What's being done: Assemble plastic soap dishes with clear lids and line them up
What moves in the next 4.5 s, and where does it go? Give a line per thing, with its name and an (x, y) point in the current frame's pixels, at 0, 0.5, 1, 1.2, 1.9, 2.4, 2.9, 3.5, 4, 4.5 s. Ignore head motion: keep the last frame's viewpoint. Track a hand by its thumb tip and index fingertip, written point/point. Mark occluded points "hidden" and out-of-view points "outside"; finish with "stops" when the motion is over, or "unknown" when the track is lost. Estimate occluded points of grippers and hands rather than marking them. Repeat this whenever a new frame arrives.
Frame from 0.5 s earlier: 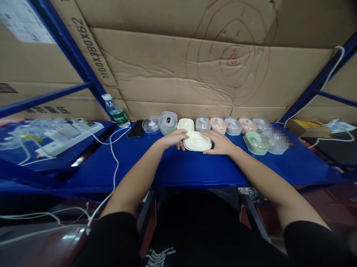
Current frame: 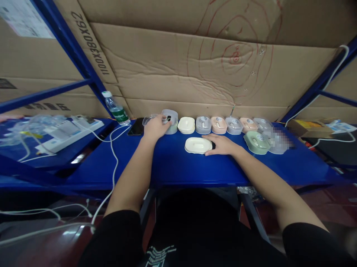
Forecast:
gray slotted soap dish tray: (170, 119) (168, 115) (194, 112) (203, 125) (200, 137) (198, 146) stops
clear plastic lid: (147, 122) (147, 122) (147, 122) (147, 122) (147, 122) (147, 122) (147, 122) (147, 122) (147, 122) (156, 121)
left hand: (172, 123)/(166, 120) (169, 122)/(166, 122) (180, 114)/(178, 123) (188, 117)/(185, 130) (194, 137)/(195, 129) (191, 142)/(185, 146) (192, 141)/(187, 143) (193, 141)/(187, 144) (193, 140)/(191, 140) (159, 123)/(157, 123)
right hand: (205, 156)/(201, 137) (206, 153)/(203, 136) (206, 144)/(210, 120) (209, 137)/(217, 115) (209, 134)/(215, 142) (203, 140)/(213, 148) stops

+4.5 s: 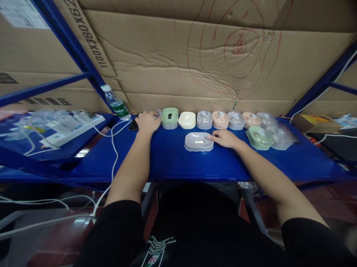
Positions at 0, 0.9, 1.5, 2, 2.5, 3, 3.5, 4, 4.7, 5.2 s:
gray slotted soap dish tray: (199, 142) (199, 142) (199, 142) (199, 142) (199, 142) (199, 143) (205, 147) (228, 145) (240, 143) (243, 138)
clear plastic lid: (156, 115) (157, 115) (175, 104) (200, 132) (199, 139) (199, 139) (204, 143) (228, 141) (240, 139) (243, 135)
left hand: (159, 117)/(157, 117) (158, 121)/(157, 119) (166, 97)/(164, 100) (192, 120)/(194, 119) (197, 135)/(191, 134) (198, 137)/(193, 132) (199, 131)/(201, 127) (196, 135)/(196, 130) (196, 138)/(196, 131) (190, 127)/(189, 123)
right hand: (206, 136)/(215, 141) (207, 137)/(211, 140) (208, 133)/(213, 114) (207, 142)/(206, 120) (208, 148)/(203, 132) (210, 149)/(204, 132) (205, 148)/(199, 138) (211, 137)/(213, 129) (230, 132)/(228, 129) (193, 145)/(193, 139)

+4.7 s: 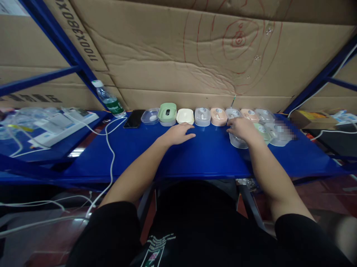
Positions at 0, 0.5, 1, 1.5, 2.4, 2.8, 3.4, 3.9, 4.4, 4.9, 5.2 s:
cream soap dish base: (185, 116) (186, 116) (186, 116) (186, 103) (192, 143) stops
green slotted soap dish tray: (167, 113) (167, 113) (167, 113) (167, 113) (167, 113) (168, 112) (180, 103) (196, 122) (193, 136) (192, 139) (193, 139)
left hand: (194, 135)/(194, 128) (188, 124)/(187, 120) (184, 125)/(186, 123) (180, 115)/(177, 113) (187, 137)/(184, 138) (174, 120)/(172, 116) (164, 95)/(165, 104) (186, 121)/(185, 118) (181, 143)/(184, 132) (180, 147)/(184, 134) (181, 149)/(185, 135)
right hand: (228, 129)/(227, 126) (191, 143)/(191, 137) (193, 134)/(191, 131) (203, 116)/(210, 101) (204, 139)/(209, 143) (203, 125)/(209, 131) (200, 123)/(207, 100) (200, 137)/(198, 112) (201, 147)/(193, 125) (200, 150)/(190, 129) (202, 150)/(192, 128)

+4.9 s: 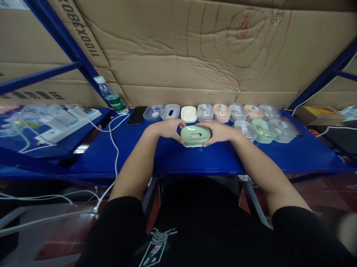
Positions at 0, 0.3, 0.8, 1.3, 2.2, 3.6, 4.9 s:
cream soap dish base: (194, 145) (194, 145) (194, 142) (193, 138) hidden hidden hidden
green slotted soap dish tray: (196, 135) (196, 136) (195, 132) (195, 128) (195, 129) stops
clear plastic lid: (153, 112) (153, 112) (153, 112) (153, 112) (153, 112) (185, 100) (195, 127)
left hand: (183, 144)/(186, 130) (184, 145)/(187, 132) (185, 141)/(187, 127) (187, 137)/(188, 124) (186, 137)/(188, 124) (173, 97)/(170, 103) (189, 127)/(186, 123)
right hand: (203, 147)/(193, 125) (205, 147)/(195, 124) (203, 142)/(194, 119) (201, 141)/(197, 112) (199, 139)/(196, 118) (199, 127)/(205, 97) (198, 138)/(199, 119)

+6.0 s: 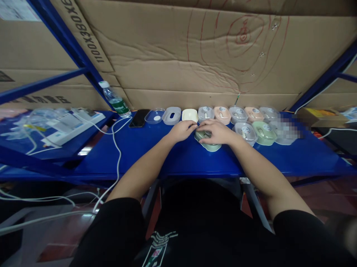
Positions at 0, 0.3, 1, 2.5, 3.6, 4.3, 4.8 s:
green slotted soap dish tray: (209, 142) (218, 141) (229, 132) stops
clear plastic lid: (208, 137) (218, 137) (228, 129) stops
cream soap dish base: (190, 116) (190, 116) (191, 124) (189, 127) (186, 138) stops
gray slotted soap dish tray: (172, 116) (172, 116) (172, 116) (172, 116) (174, 113) (186, 115) (188, 120)
left hand: (196, 126)/(198, 127) (195, 130)/(195, 125) (194, 137)/(195, 132) (188, 142)/(192, 116) (187, 127)/(185, 116) (173, 100)/(175, 107) (176, 107)/(178, 106)
right hand: (199, 142)/(195, 133) (206, 134)/(208, 127) (197, 135)/(197, 127) (195, 126)/(199, 129) (196, 148)/(191, 144) (196, 133)/(195, 109) (196, 135)/(195, 114)

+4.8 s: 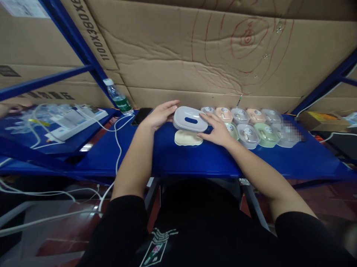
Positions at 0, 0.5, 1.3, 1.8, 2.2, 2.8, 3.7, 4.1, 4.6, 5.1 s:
gray slotted soap dish tray: (190, 119) (189, 132) (189, 136) (188, 134) (188, 136) (188, 136) (188, 136) (188, 136) (188, 136) (193, 139)
clear plastic lid: (157, 114) (157, 114) (157, 114) (160, 114) (166, 109) (190, 122) (187, 132) (187, 132) (188, 132) (193, 134)
left hand: (179, 106)/(181, 106) (176, 138)/(183, 128) (178, 144)/(184, 131) (164, 124)/(159, 118) (168, 107)/(167, 110) (183, 109)/(184, 110) (192, 126)/(183, 127) (192, 125)/(181, 129) (192, 126)/(181, 128) (191, 117)/(187, 117)
right hand: (198, 134)/(197, 113) (198, 140)/(195, 125) (198, 145)/(198, 136) (198, 144)/(197, 134) (196, 141)/(194, 125) (199, 134)/(195, 114) (198, 140)/(193, 126) (198, 137)/(191, 126) (197, 139)/(191, 127) (193, 145)/(191, 130)

